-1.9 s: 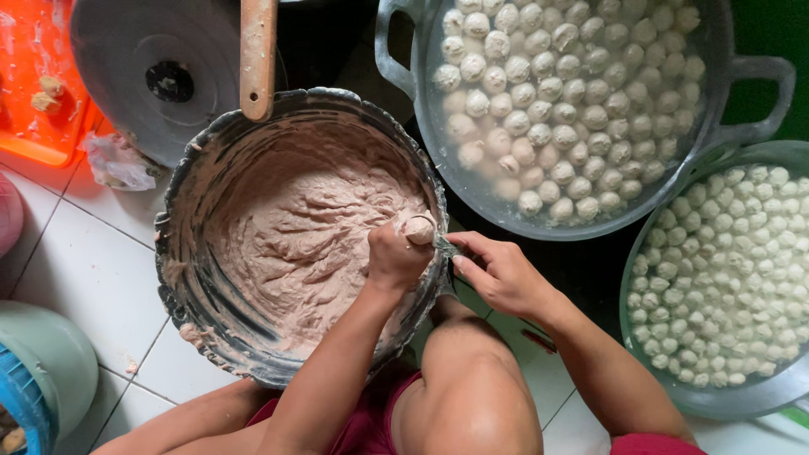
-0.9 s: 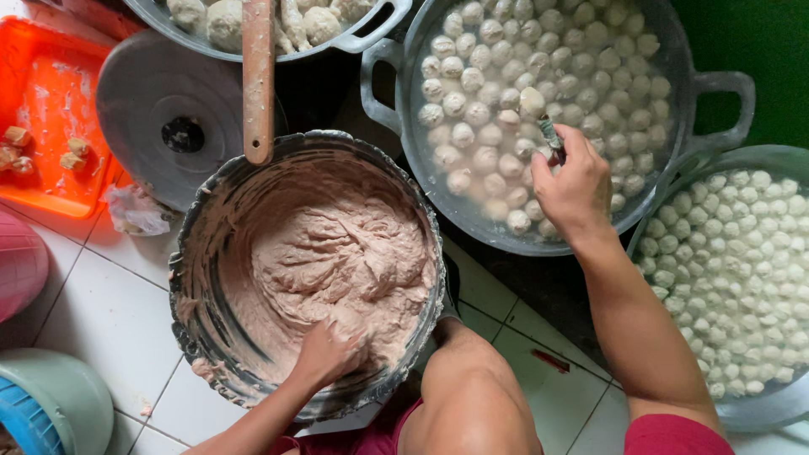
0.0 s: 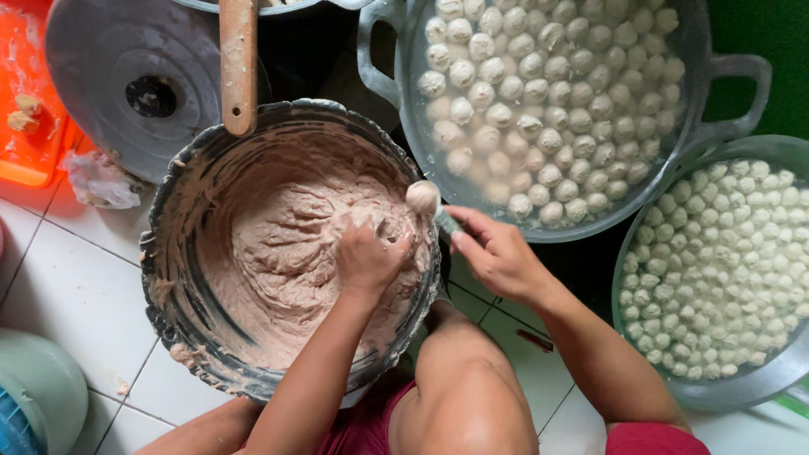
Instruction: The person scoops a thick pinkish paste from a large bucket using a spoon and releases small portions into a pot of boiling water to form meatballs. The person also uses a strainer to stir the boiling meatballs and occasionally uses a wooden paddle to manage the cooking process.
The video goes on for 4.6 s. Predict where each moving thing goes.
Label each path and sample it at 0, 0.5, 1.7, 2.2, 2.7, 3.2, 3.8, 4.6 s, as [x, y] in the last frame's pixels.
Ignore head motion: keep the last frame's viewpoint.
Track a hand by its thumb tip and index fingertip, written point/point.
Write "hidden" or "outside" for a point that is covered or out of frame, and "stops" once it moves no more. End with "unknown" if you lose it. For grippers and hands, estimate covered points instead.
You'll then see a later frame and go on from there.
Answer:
small metal spoon: [440, 215] [427, 232] [424, 243] [490, 141] [436, 218] [460, 192] [433, 226] [485, 89]
left hand: [409, 235]/[381, 224] [407, 229]/[397, 224] [414, 232]/[410, 229] [410, 238]/[395, 217] [422, 221]/[406, 218] [407, 227]/[382, 228] [420, 220]/[409, 218] [382, 245]/[357, 230]
right hand: [457, 238]/[444, 212] [452, 249]/[440, 223] [442, 260]/[429, 238] [499, 169]/[503, 145] [458, 242]/[452, 217] [474, 216]/[467, 194] [453, 247]/[446, 223] [492, 117]/[499, 93]

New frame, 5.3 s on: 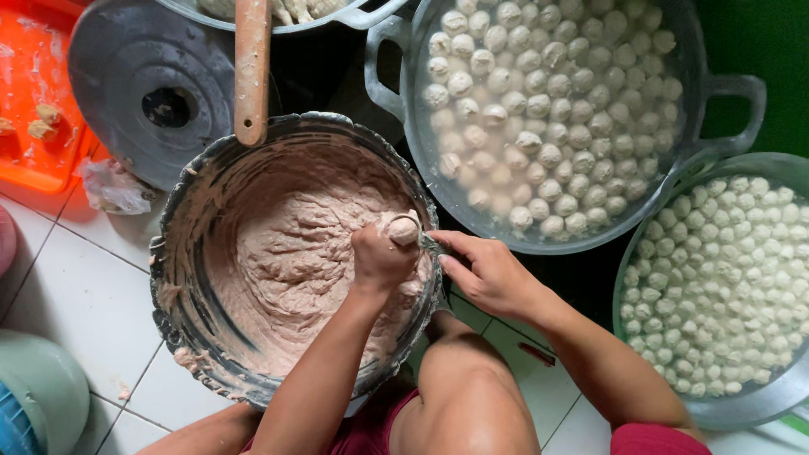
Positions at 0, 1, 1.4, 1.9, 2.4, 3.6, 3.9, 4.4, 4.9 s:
small metal spoon: [423, 239] [432, 243] [509, 186] [452, 247] [550, 203] [516, 217] [498, 227] [456, 263] [509, 208]
left hand: [420, 228]/[410, 230] [426, 229]/[419, 229] [422, 240]/[395, 236] [437, 239]/[428, 237] [398, 192]/[357, 180] [430, 236]/[414, 227] [434, 235]/[422, 236] [433, 243]/[423, 239] [432, 240]/[419, 230]
right hand: [444, 258]/[431, 233] [449, 260]/[436, 235] [513, 214]/[514, 181] [468, 270]/[458, 238] [547, 231]/[552, 202] [521, 248]/[521, 215] [515, 250]/[511, 222] [474, 277]/[456, 256] [516, 238]/[513, 212]

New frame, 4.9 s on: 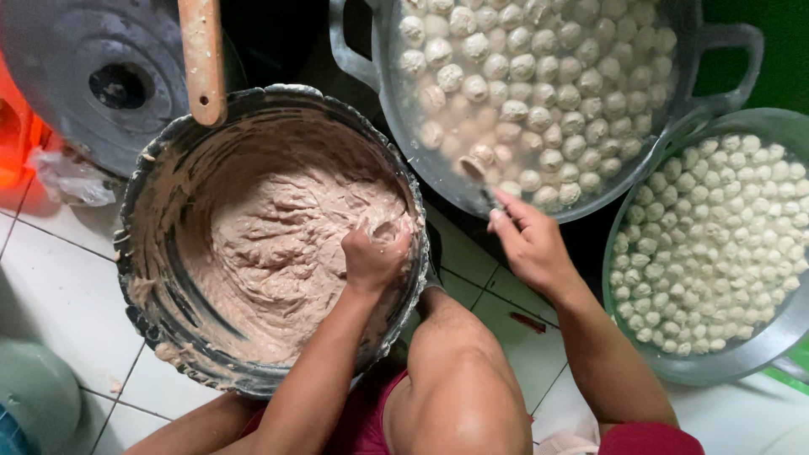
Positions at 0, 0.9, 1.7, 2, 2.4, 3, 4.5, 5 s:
small metal spoon: [483, 186] [466, 176] [457, 187] [492, 143] [418, 246] [525, 157] [535, 139] [481, 175]
left hand: [406, 226]/[391, 216] [403, 233]/[385, 224] [401, 231]/[374, 220] [398, 230]/[384, 226] [408, 233]/[399, 234] [398, 226]/[378, 222] [401, 221]/[384, 214] [407, 211]/[389, 211]
right hand: [492, 217]/[487, 190] [483, 202]/[481, 175] [466, 211]/[461, 188] [492, 180]/[493, 153] [434, 263]/[420, 234] [528, 183]/[537, 153] [536, 162]/[549, 134] [493, 198]/[493, 179]

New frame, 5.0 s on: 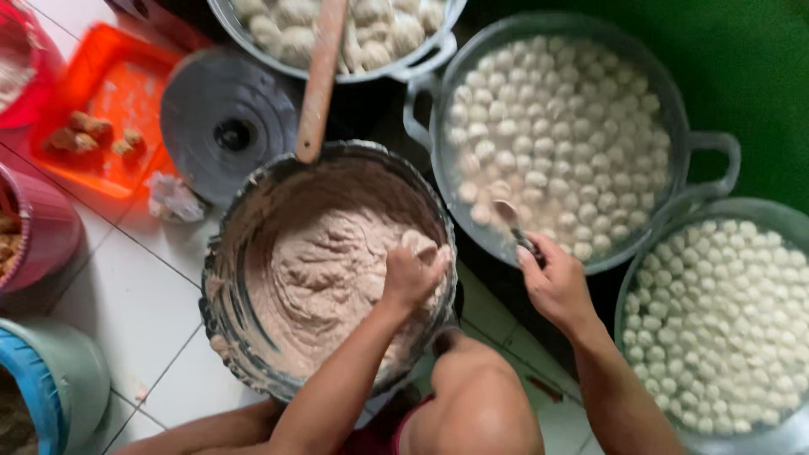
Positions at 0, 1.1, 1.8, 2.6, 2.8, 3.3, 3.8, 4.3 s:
small metal spoon: [517, 230] [566, 231] [474, 251] [469, 237] [457, 253] [476, 224] [517, 171] [463, 254]
left hand: [447, 255]/[431, 253] [442, 267]/[430, 261] [434, 275]/[407, 266] [443, 256]/[430, 254] [447, 251]/[437, 249] [432, 278]/[412, 266] [413, 273]/[401, 263] [448, 252]/[438, 248]
right hand: [526, 252]/[528, 236] [557, 256]/[563, 232] [486, 270]/[474, 250] [488, 253]/[486, 235] [474, 275]/[468, 253] [489, 244]/[481, 233] [518, 192]/[527, 172] [479, 271]/[470, 246]

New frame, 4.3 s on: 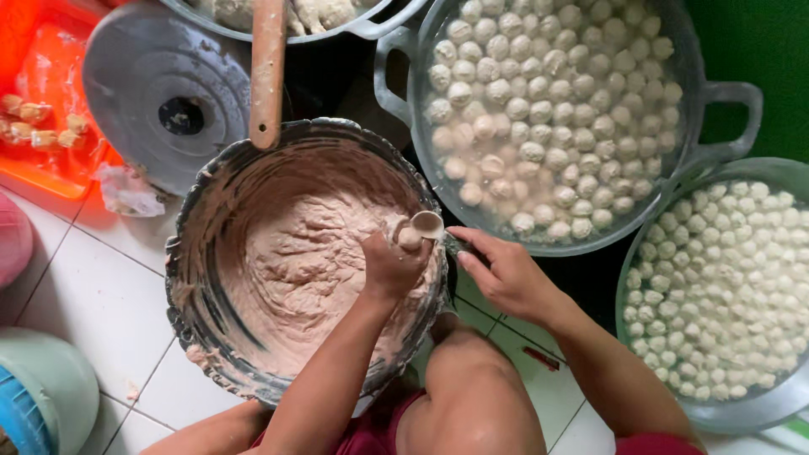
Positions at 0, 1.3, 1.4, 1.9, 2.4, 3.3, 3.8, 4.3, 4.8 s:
small metal spoon: [445, 236] [446, 247] [438, 256] [499, 172] [449, 247] [560, 133] [448, 254] [490, 170] [453, 242]
left hand: [429, 234]/[419, 230] [432, 242]/[422, 236] [432, 245]/[426, 242] [425, 260]/[401, 257] [436, 240]/[425, 233] [422, 253]/[405, 247] [438, 241]/[430, 242] [426, 265]/[404, 253] [434, 248]/[421, 243]
right hand: [463, 255]/[453, 228] [462, 265]/[455, 242] [456, 271]/[447, 250] [508, 193]/[512, 174] [466, 262]/[462, 243] [554, 157]/[563, 144] [465, 268]/[460, 249] [499, 189]/[503, 173] [470, 259]/[469, 239]

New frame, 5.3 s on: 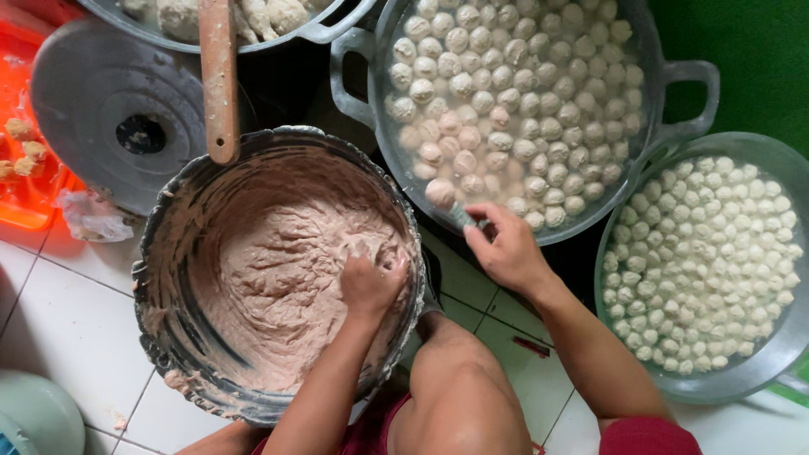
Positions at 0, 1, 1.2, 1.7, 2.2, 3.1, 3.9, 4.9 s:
small metal spoon: [458, 211] [432, 261] [494, 209] [525, 185] [523, 312] hidden hidden hidden
wire strainer with wooden handle: [219, 51] [219, 51] [219, 51] [219, 51] [219, 51] [219, 51] [136, 34] outside
left hand: [403, 255]/[380, 255] [409, 258]/[390, 254] [385, 276]/[355, 268] [365, 290]/[342, 290] [349, 297]/[326, 287] [334, 338]/[312, 326] [343, 327]/[346, 317] [339, 313]/[339, 306]
right hand: [466, 230]/[465, 211] [450, 272]/[441, 258] [500, 229]/[501, 210] [522, 209]/[535, 184] [517, 321]/[531, 306] [509, 282]/[520, 259] [216, 114]/[241, 50] outside

